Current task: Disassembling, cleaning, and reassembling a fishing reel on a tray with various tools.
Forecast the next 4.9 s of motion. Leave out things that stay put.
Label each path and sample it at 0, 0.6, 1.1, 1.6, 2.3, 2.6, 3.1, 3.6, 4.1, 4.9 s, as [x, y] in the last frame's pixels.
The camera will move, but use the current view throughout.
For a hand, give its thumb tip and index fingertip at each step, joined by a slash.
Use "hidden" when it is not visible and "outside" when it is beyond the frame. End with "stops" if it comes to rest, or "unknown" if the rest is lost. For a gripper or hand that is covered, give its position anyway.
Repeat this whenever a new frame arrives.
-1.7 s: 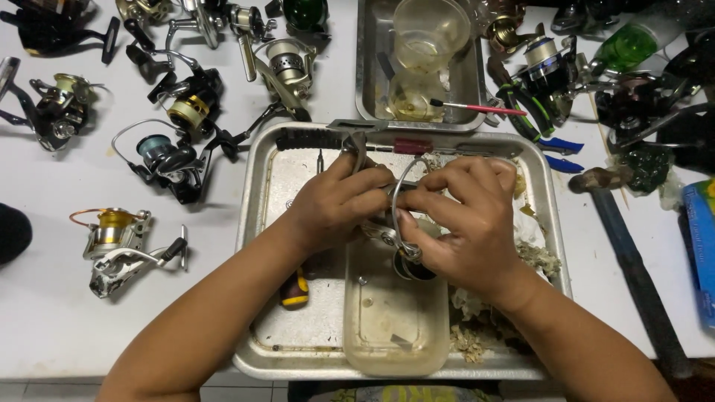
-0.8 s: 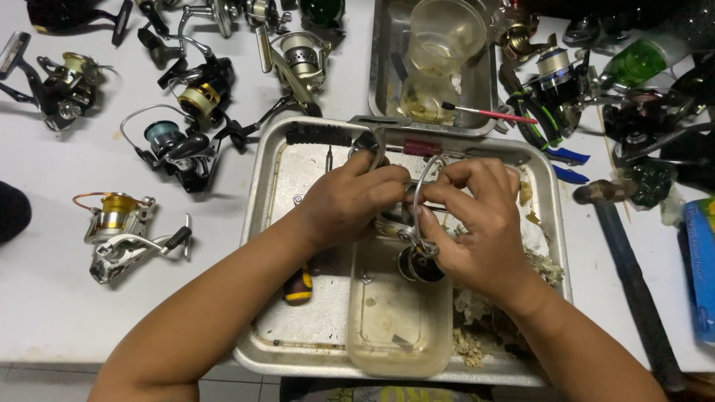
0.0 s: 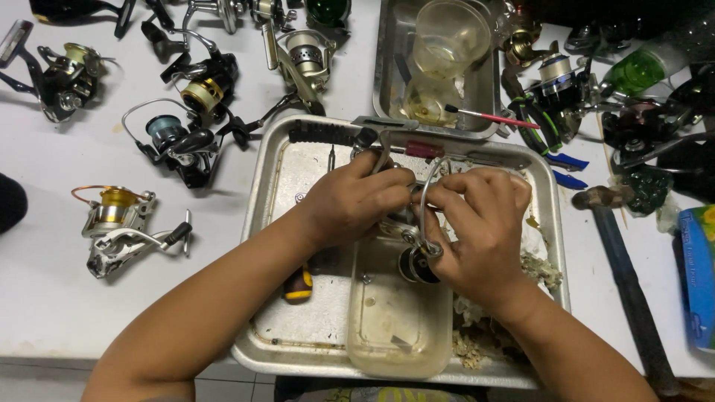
right hand: [420, 202]/[421, 201] [408, 213]/[424, 208] [418, 206]/[423, 209] [415, 202]/[419, 208] [417, 211]/[425, 216] [413, 215]/[426, 222] [422, 208]/[425, 211] [423, 211]/[425, 210] [419, 211]/[421, 206] [417, 205]/[413, 203]

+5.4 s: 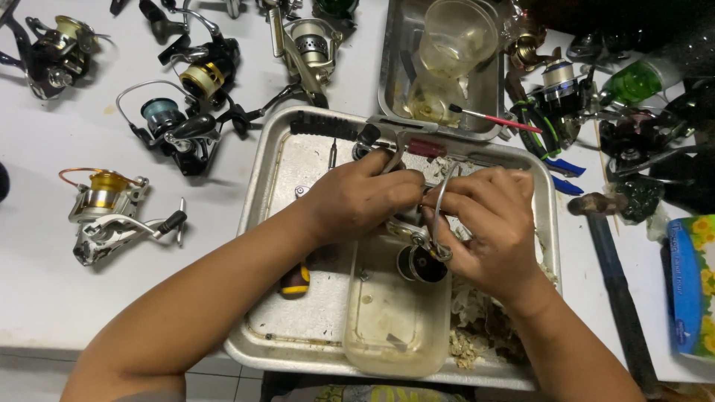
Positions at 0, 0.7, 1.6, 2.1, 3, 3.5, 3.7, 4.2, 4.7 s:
left hand: [410, 201]/[426, 191] [410, 199]/[428, 191] [406, 189]/[427, 181] [406, 190]/[425, 181] [416, 205]/[435, 196] [420, 221]/[432, 204] [419, 226]/[427, 207] [416, 231]/[424, 209] [414, 206]/[416, 205]
right hand: [426, 204]/[428, 204] [426, 205]/[428, 200] [421, 203]/[425, 198] [420, 205]/[425, 203] [427, 202]/[426, 199] [428, 210]/[428, 205] [427, 214]/[426, 207] [429, 219]/[427, 210] [425, 222]/[426, 205]

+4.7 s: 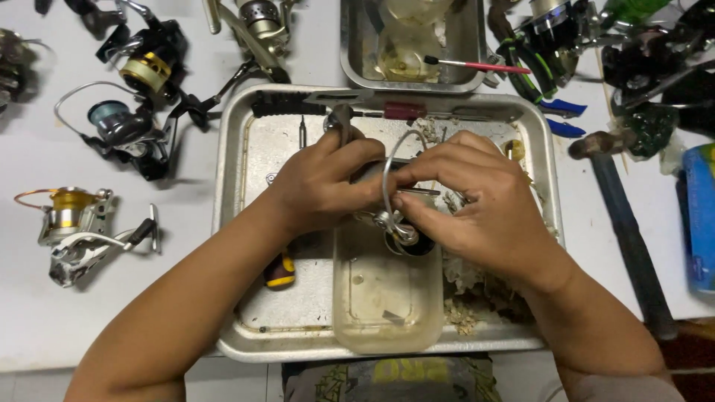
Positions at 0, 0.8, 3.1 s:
silver spinning reel body with wire bail: [374, 183] [357, 151] [373, 170]
long thin screwdriver with red handle: hidden [475, 221] [529, 199]
left hand: [387, 180]/[388, 179] [382, 176]/[357, 147] [386, 204]/[371, 168]
right hand: [394, 198]/[394, 179] [502, 208]/[503, 198] [623, 231]/[599, 191]

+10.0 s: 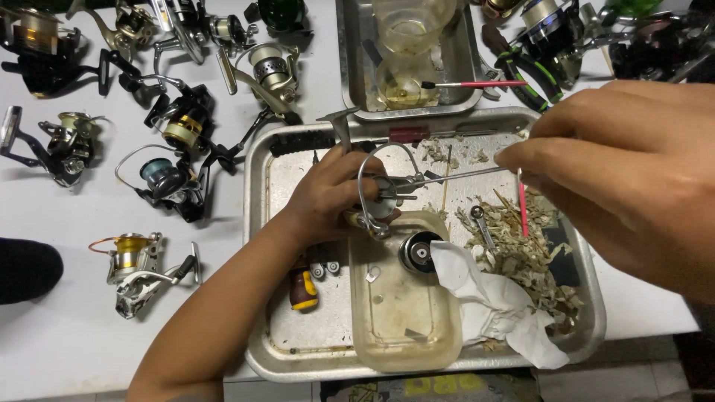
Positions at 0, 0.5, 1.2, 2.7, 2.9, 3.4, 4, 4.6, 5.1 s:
silver spinning reel body with wire bail: [375, 193] [361, 179] [347, 180] [352, 192] stops
long thin screwdriver with red handle: [483, 172] [557, 187] [524, 237] [489, 233] stops
white tissue sheet: [494, 304] [494, 304] [494, 304] [482, 310] [478, 311] [497, 254] [530, 260] [566, 229] [633, 251]
left hand: [392, 213]/[373, 194] [385, 208]/[372, 178] [345, 181]/[365, 173] [371, 270]/[366, 200] [239, 239]/[303, 176] [335, 224]/[405, 150] [511, 332]/[513, 219] [573, 360]/[544, 199] [608, 231]/[630, 85]
right hand: [514, 170]/[508, 155] [607, 197]/[594, 181] [570, 264]/[562, 247] [485, 311]/[489, 293] [484, 324]/[485, 285] [493, 269]/[490, 242] [447, 281]/[421, 210] [567, 258]/[492, 205] [559, 248]/[534, 247]

